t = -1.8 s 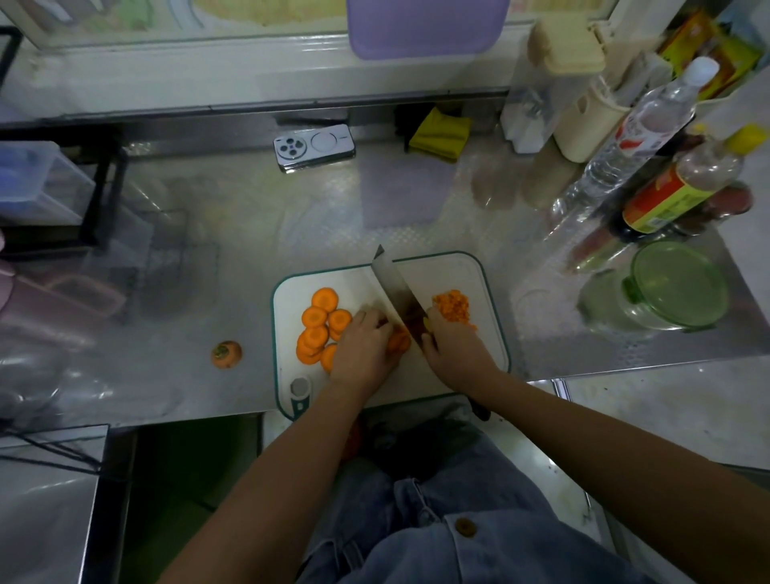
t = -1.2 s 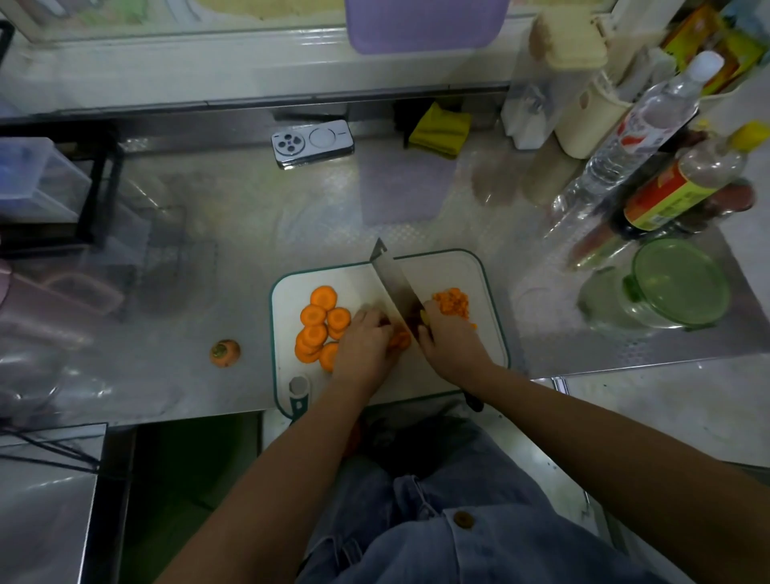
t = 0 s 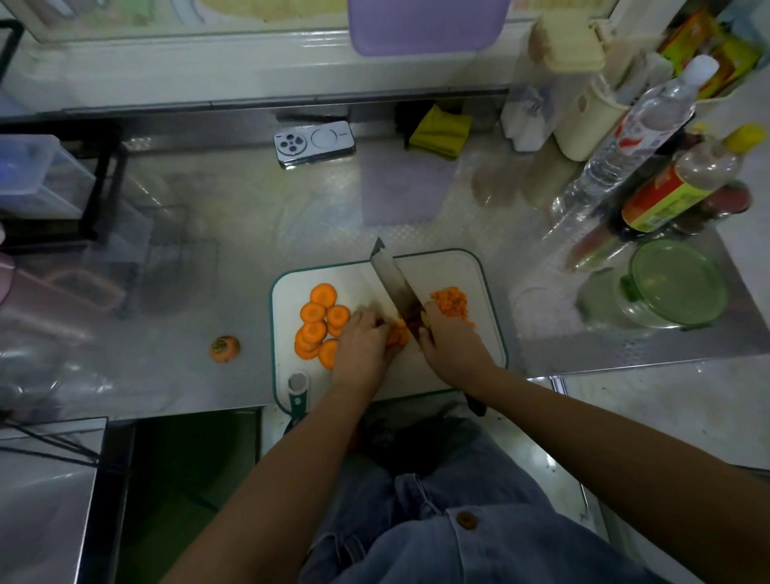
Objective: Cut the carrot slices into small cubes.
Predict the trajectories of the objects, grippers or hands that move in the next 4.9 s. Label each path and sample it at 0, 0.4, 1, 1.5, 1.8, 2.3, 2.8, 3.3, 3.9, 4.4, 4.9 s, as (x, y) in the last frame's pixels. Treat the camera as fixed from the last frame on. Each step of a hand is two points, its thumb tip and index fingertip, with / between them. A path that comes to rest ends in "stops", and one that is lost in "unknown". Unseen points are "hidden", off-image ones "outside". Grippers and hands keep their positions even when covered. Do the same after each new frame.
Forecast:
cleaver with black handle: (398, 290) (396, 301) (396, 290) (395, 304) (396, 290) (392, 304) (394, 285) (390, 302) (390, 291) (382, 305) (383, 295)
left hand: (393, 345)/(385, 336) (387, 335)/(387, 334) (387, 335)/(387, 335) (389, 336)/(390, 332) (392, 337)/(386, 338) (387, 338)/(388, 336) (389, 335)/(381, 332) (380, 341)/(382, 335) (387, 340)/(377, 339) (377, 344)/(377, 343) (376, 342)/(373, 343)
right hand: (422, 326)/(422, 316) (417, 334)/(415, 312) (418, 327)/(417, 317) (417, 340)/(417, 323) (416, 326)/(416, 315) (413, 340)/(412, 318) (412, 323)/(413, 316) (407, 338)/(406, 304) (410, 328)/(410, 311) (401, 342)/(403, 318) (405, 332)/(404, 307)

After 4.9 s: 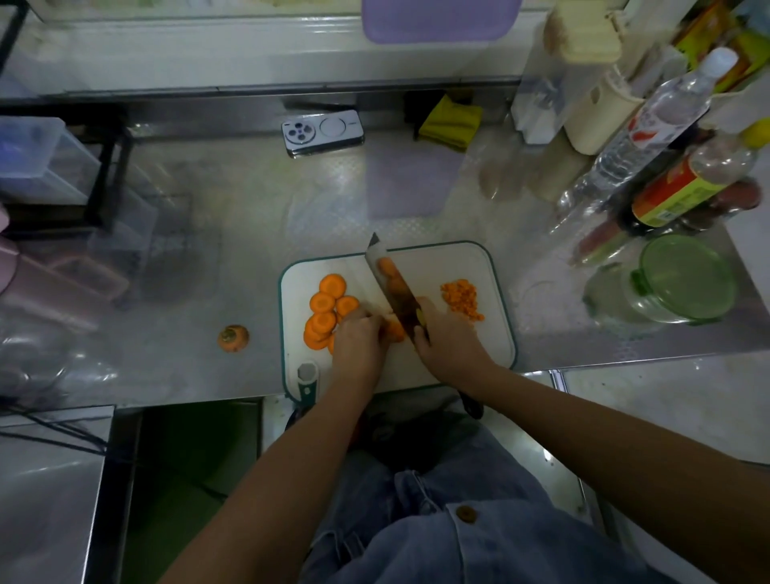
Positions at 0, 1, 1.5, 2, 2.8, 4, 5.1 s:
cleaver with black handle: (395, 285) (392, 298) (385, 294) (389, 295) (388, 288) (401, 284) (435, 275)
bunch of carrot strips: (393, 329) (390, 331) (388, 331) (387, 330) (383, 330) (378, 333) (417, 322)
left hand: (385, 333)/(382, 335) (374, 344)/(379, 339) (374, 344)/(380, 340) (377, 330)/(370, 332) (376, 333)/(373, 337) (378, 338)/(363, 333) (416, 292)/(424, 302)
right hand: (416, 323)/(415, 298) (410, 331)/(411, 301) (405, 334)/(405, 311) (408, 328)/(409, 303) (404, 324)/(409, 298) (414, 318)/(418, 311) (444, 320)/(448, 300)

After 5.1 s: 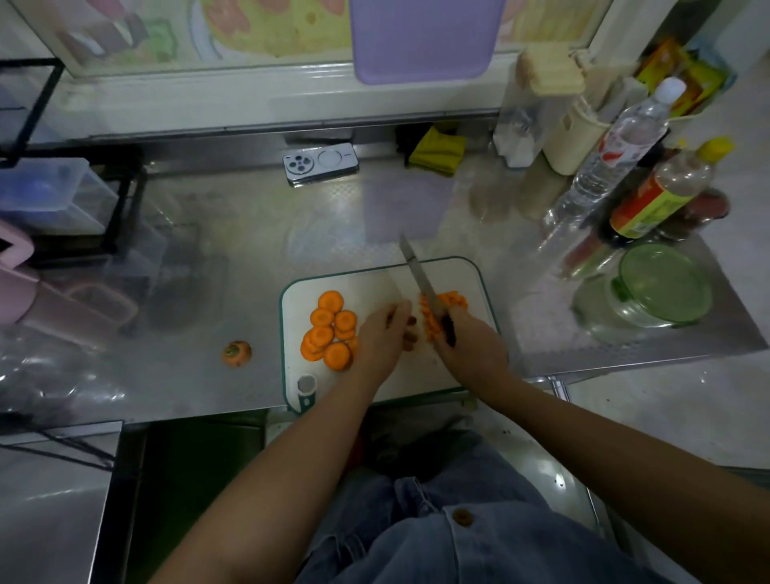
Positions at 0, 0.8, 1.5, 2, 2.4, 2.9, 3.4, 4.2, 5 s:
cleaver with black handle: (425, 287) (398, 305) (390, 312) (381, 300) (385, 297) (416, 292) (412, 301) (387, 302) (389, 306)
bunch of carrot strips: (409, 331) (412, 318) (395, 320) (391, 306) (394, 299) (375, 302) (393, 339) (394, 342) (394, 345)
left hand: (408, 303)/(415, 312) (400, 313)/(407, 317) (376, 321)/(390, 326) (378, 309)/(387, 315) (397, 293)/(385, 297) (381, 297)/(373, 305) (395, 338)/(385, 338) (390, 341)/(387, 345) (387, 353)/(382, 355)
right hand: (435, 328)/(438, 310) (432, 335)/(420, 304) (422, 321)/(418, 311) (390, 352)/(403, 305) (409, 353)/(403, 299) (426, 325)/(421, 304) (429, 339)/(431, 311) (409, 339)/(410, 322) (411, 347)/(412, 326)

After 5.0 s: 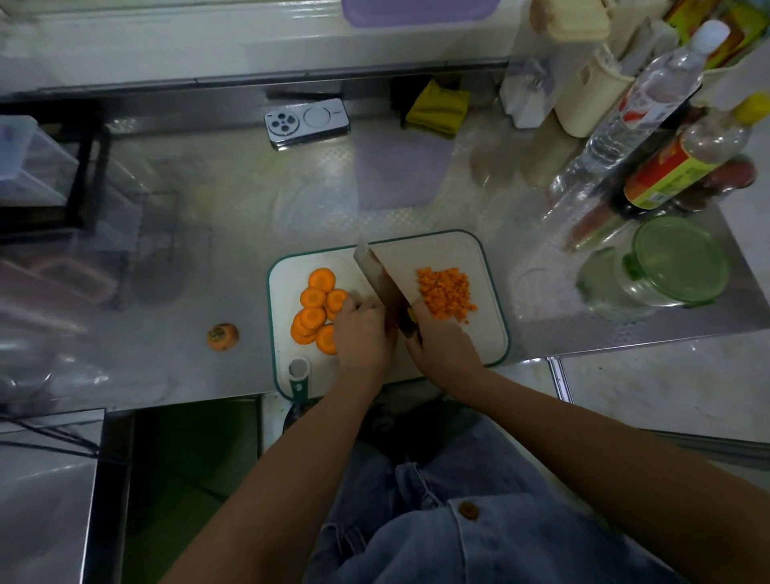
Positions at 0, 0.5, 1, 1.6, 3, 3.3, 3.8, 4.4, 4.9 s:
cleaver with black handle: (385, 287) (386, 292) (404, 256) (466, 248) (385, 287) (400, 267) (397, 285) (405, 264) (429, 266)
bunch of carrot strips: (391, 328) (391, 329) (394, 316) hidden (396, 321) (396, 319) (397, 315) (400, 309) (414, 309)
left hand: (383, 336)/(378, 338) (383, 319)/(376, 330) (393, 310)/(379, 320) (422, 329)/(422, 325) (390, 315)/(384, 317) (392, 315)/(380, 318) (391, 311)/(388, 316) (392, 312)/(384, 317) (407, 309)/(400, 306)
right hand: (409, 330)/(409, 308) (413, 336)/(411, 309) (423, 305)/(421, 286) (474, 291)/(479, 290) (414, 324)/(411, 300) (425, 307)/(424, 266) (425, 323)/(423, 308) (427, 307)/(426, 286) (447, 311)/(449, 271)

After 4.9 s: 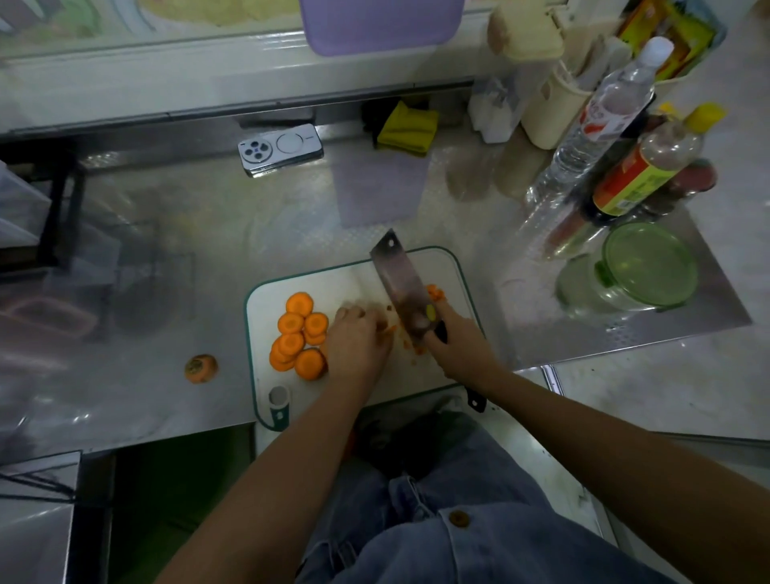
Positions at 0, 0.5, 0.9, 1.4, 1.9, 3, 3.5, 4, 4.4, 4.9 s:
cleaver with black handle: (404, 285) (383, 294) (388, 271) (362, 304) (369, 313) (380, 304) (396, 294) (390, 303) stops
round carrot slice: (310, 364) (310, 364) (310, 364) hidden hidden (316, 355) (351, 337) (371, 337) (373, 339) (364, 335)
round carrot slice: (329, 353) (329, 353) (329, 353) (331, 352) (333, 351) (331, 353) (368, 345) (376, 342) stops
left hand: (385, 329)/(378, 326) (380, 328)/(377, 326) (380, 331)/(375, 330) (341, 343)/(338, 333) (325, 353)/(315, 338) (326, 362)/(306, 350) (360, 344)/(352, 345) (379, 342)/(362, 330) (375, 345)/(359, 335) (371, 337)/(364, 338)
right hand: (424, 329)/(424, 289) (406, 333)/(404, 314) (408, 316)/(405, 301) (383, 343)/(381, 325) (393, 349)/(397, 346) (390, 340)/(391, 323) (415, 328)/(412, 315) (419, 341)/(420, 335) stops

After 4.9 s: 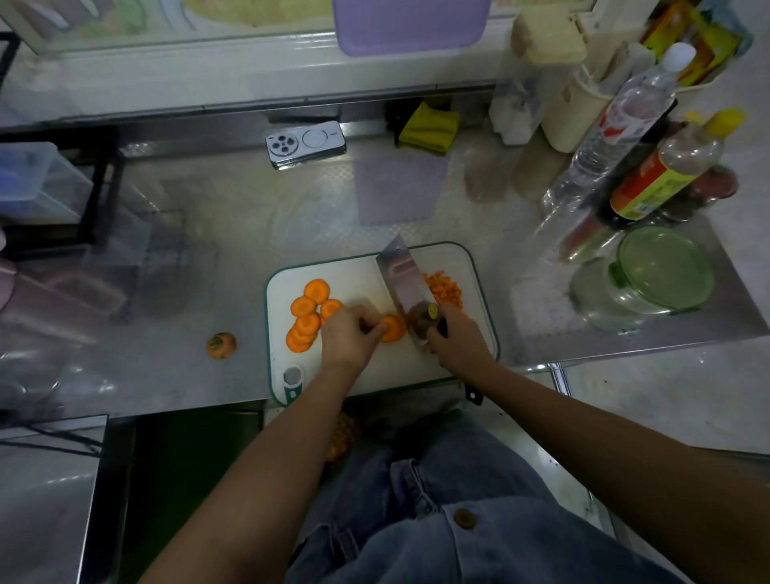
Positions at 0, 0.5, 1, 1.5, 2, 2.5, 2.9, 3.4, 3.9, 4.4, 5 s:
cleaver with black handle: (409, 290) (399, 294) (401, 293) (413, 289) (402, 291) (392, 300) (381, 298) (383, 279) (385, 300) (378, 297) (385, 293)
left hand: (384, 325)/(377, 326) (380, 324)/(375, 326) (369, 319)/(368, 328) (382, 320)/(370, 316) (384, 328)/(374, 320) (384, 325)/(376, 323) (385, 327)/(376, 324) (384, 327)/(374, 325) (383, 328)/(378, 326) (383, 327)/(377, 328) (389, 324)/(379, 339)
right hand: (432, 327)/(433, 325) (422, 330)/(423, 318) (428, 329)/(425, 320) (439, 328)/(441, 313) (427, 325)/(432, 317) (420, 333)/(422, 321) (408, 338)/(406, 324) (411, 323)/(408, 310) (411, 343)/(409, 328) (406, 338)/(402, 323) (410, 336)/(407, 315)

